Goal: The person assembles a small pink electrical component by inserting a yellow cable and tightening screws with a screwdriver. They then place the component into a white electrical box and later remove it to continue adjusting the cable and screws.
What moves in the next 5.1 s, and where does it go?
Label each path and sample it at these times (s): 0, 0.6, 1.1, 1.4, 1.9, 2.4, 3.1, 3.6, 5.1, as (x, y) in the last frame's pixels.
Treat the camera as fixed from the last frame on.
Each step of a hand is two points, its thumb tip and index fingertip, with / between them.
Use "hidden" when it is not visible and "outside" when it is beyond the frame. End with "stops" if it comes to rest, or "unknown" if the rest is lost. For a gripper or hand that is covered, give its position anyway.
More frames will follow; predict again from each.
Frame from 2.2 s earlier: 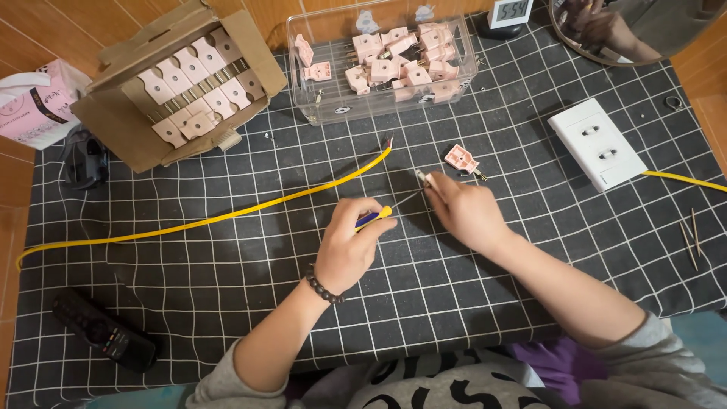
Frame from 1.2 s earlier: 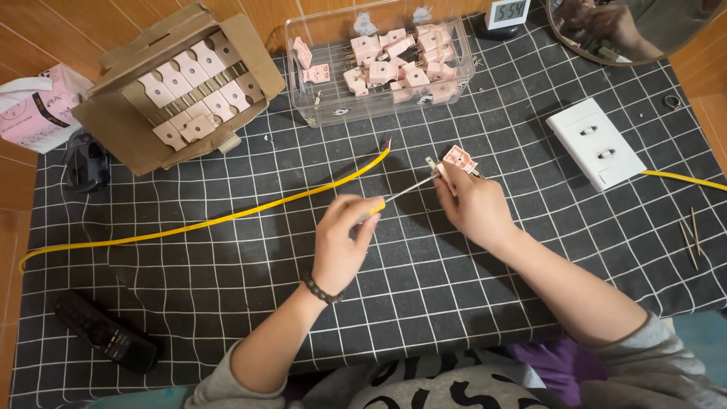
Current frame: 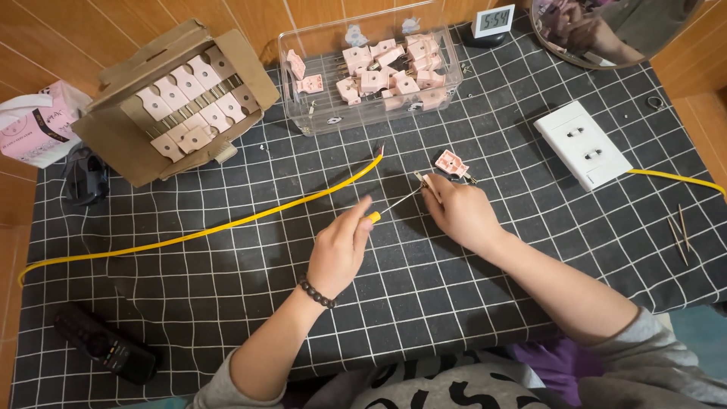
yellow-handled screwdriver: (375, 217) (373, 210) (370, 206) (372, 208) (369, 207) (369, 246) (359, 244) (364, 241) (366, 240)
pink plug body with metal prongs: (429, 184) (447, 169) (463, 169) (463, 169) (471, 159) (412, 218) (408, 221) (407, 236) (411, 244)
pink plug cover: (451, 164) (451, 164) (447, 161) (445, 160) (446, 154) (415, 158) stops
left hand: (367, 222)/(371, 199) (363, 215)/(377, 201) (367, 214)/(371, 197) (370, 216)/(374, 198) (367, 215)/(369, 194) (389, 237)/(392, 219) (382, 235)/(386, 227) (381, 233)/(388, 230) (389, 240)/(394, 231)
right hand: (430, 197)/(431, 183) (444, 177)/(449, 175) (460, 178)/(466, 179) (462, 182)/(466, 182) (467, 169)/(469, 167) (407, 220)/(399, 221) (399, 222)/(397, 233) (400, 236)/(401, 250) (401, 248)/(402, 257)

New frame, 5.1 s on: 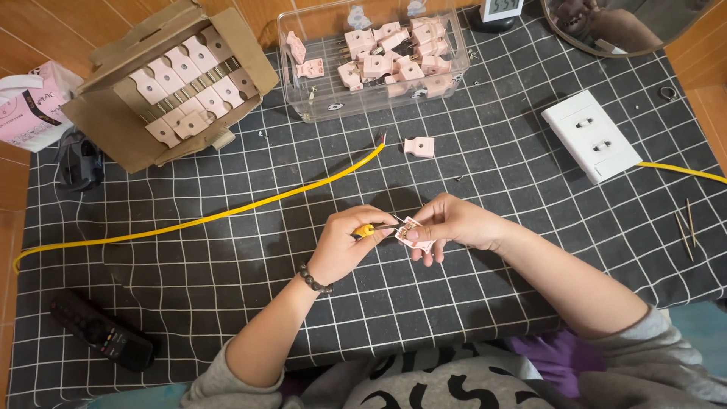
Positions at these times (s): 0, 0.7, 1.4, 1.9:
yellow-handled screwdriver: (368, 229) (369, 201) (367, 207) (375, 207)
pink plug body with metal prongs: (413, 234) (434, 170) stops
left hand: (391, 229)/(396, 221) (367, 211)/(365, 195) (356, 205)/(364, 206) (374, 215)/(384, 215)
right hand: (404, 238)/(404, 246) (428, 176)/(423, 167) (428, 177)/(428, 163) (429, 182)/(432, 169)

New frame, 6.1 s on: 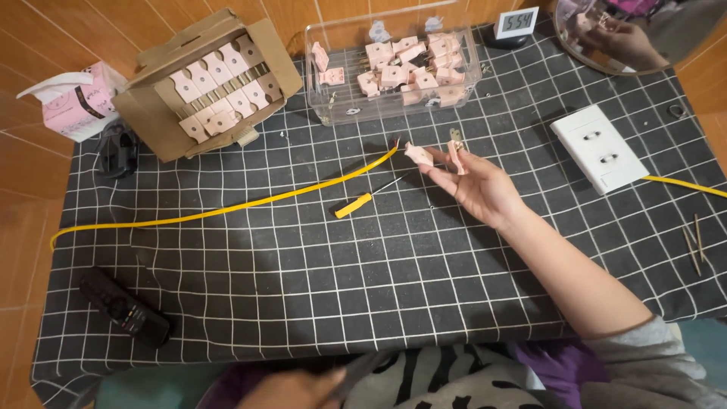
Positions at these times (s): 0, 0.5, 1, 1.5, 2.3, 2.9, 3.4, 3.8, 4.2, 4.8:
pink plug body with metal prongs: (457, 156) (436, 176) (424, 186) (427, 182) (426, 185) (426, 186) (422, 182) (412, 199) (410, 202) (473, 137)
pink plug cover: (418, 155) (405, 183) (398, 194) (400, 195) (404, 205) (406, 207) (402, 201) (406, 202) (407, 204) (473, 135)
left hand: (347, 369)/(332, 404) (409, 203)/(411, 169) (399, 206)/(401, 175) (393, 199)/(396, 195) (405, 214)/(406, 194) (409, 221)/(408, 190) (410, 217)/(398, 181) (414, 218)/(404, 183) (413, 219)/(405, 186) (410, 211)/(411, 186)
right hand: (457, 152)/(447, 159) (440, 170)/(426, 179) (428, 181)/(413, 189) (433, 181)/(420, 191) (426, 182)/(412, 189) (426, 184)/(412, 187) (417, 183)/(409, 180) (418, 185)/(399, 195) (408, 200)/(397, 195) (464, 138)/(459, 140)

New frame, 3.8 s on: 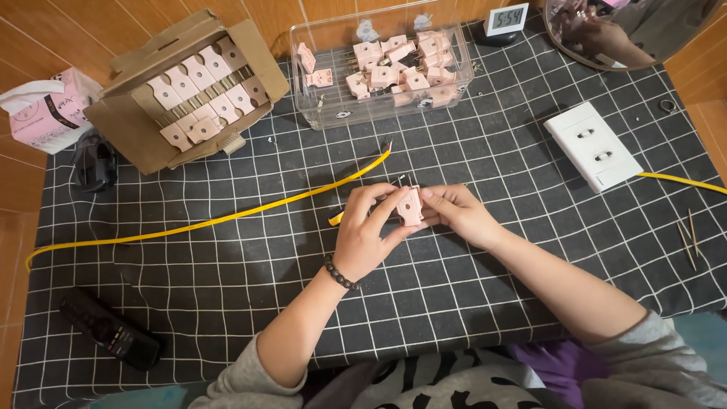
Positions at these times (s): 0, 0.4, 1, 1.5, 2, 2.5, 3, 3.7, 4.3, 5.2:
pink plug body with metal prongs: (413, 202) (412, 206) (475, 137) (489, 126) (446, 172) (448, 168) (444, 170) (427, 189) (410, 209) (407, 203)
pink plug cover: (409, 207) (410, 208) (475, 135) (489, 124) (444, 171) (448, 165) (444, 168) (427, 187) (410, 206) (407, 202)
left hand: (417, 223)/(407, 188) (416, 223)/(408, 191) (413, 215)/(413, 190) (422, 229)/(434, 217) (400, 217)/(409, 212) (426, 235)/(432, 217) (413, 229)/(421, 223) (412, 217)/(412, 213) (410, 212)/(407, 211) (410, 208)/(403, 188)
right hand: (419, 188)/(400, 198) (411, 204)/(397, 198) (466, 139)/(460, 140) (486, 125)/(478, 126) (441, 181)/(446, 178) (446, 168)/(435, 172) (443, 170)/(433, 174) (421, 201)/(420, 195) (405, 224)/(398, 211) (410, 220)/(408, 210)

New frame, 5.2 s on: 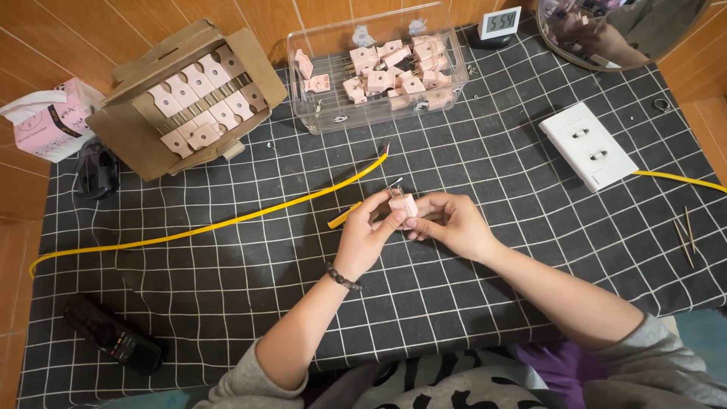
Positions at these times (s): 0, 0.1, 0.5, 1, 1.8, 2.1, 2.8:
pink plug body with metal prongs: (403, 207) (404, 206) (404, 206) (405, 205) (364, 185) (369, 188) (386, 198)
pink plug cover: (403, 206) (404, 205) (404, 205) (405, 204) (364, 183) (369, 187) (386, 195)
left hand: (406, 211)/(400, 191) (403, 210)/(400, 191) (407, 215)/(400, 190) (407, 214)/(402, 191) (363, 186)/(359, 181) (370, 190)/(366, 183) (387, 202)/(387, 191)
right hand: (406, 224)/(405, 213) (407, 222)/(404, 211) (408, 221)/(406, 210) (409, 222)/(406, 209) (396, 260)/(382, 221) (412, 227)/(403, 221) (410, 208)/(416, 207)

